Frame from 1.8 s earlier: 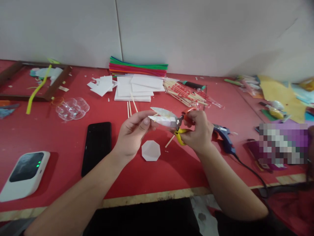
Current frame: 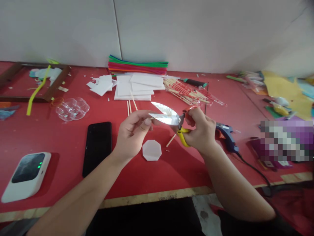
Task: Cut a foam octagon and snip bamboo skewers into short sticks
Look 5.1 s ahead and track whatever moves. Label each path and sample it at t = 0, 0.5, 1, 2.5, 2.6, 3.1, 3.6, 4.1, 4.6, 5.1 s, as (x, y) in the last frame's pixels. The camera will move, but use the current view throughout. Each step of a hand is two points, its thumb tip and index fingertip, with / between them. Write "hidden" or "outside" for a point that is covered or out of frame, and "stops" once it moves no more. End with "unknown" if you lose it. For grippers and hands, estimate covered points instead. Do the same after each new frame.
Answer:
scissors with red and yellow handles: (179, 121) (176, 126) (175, 128) (174, 128) (174, 128) (175, 129) (184, 114) (176, 124) (176, 123) (174, 125)
short bamboo stick: (152, 118) (154, 122) (153, 125) (155, 124) (155, 124) (156, 125) (151, 118) stops
left hand: (152, 120)/(156, 117) (155, 124)/(156, 124) (155, 125)/(157, 128) (154, 123)/(159, 128) (153, 123)/(159, 129) (154, 124)/(155, 132) (151, 117)/(156, 124) (151, 123)/(153, 121) stops
right hand: (176, 125)/(188, 123) (170, 131)/(184, 123) (171, 132)/(184, 128) (173, 134)/(179, 127) (173, 135)/(180, 128) (175, 133)/(183, 129) (172, 122)/(188, 119) (177, 127)/(185, 125) (178, 127)/(185, 125) (166, 132)/(184, 127)

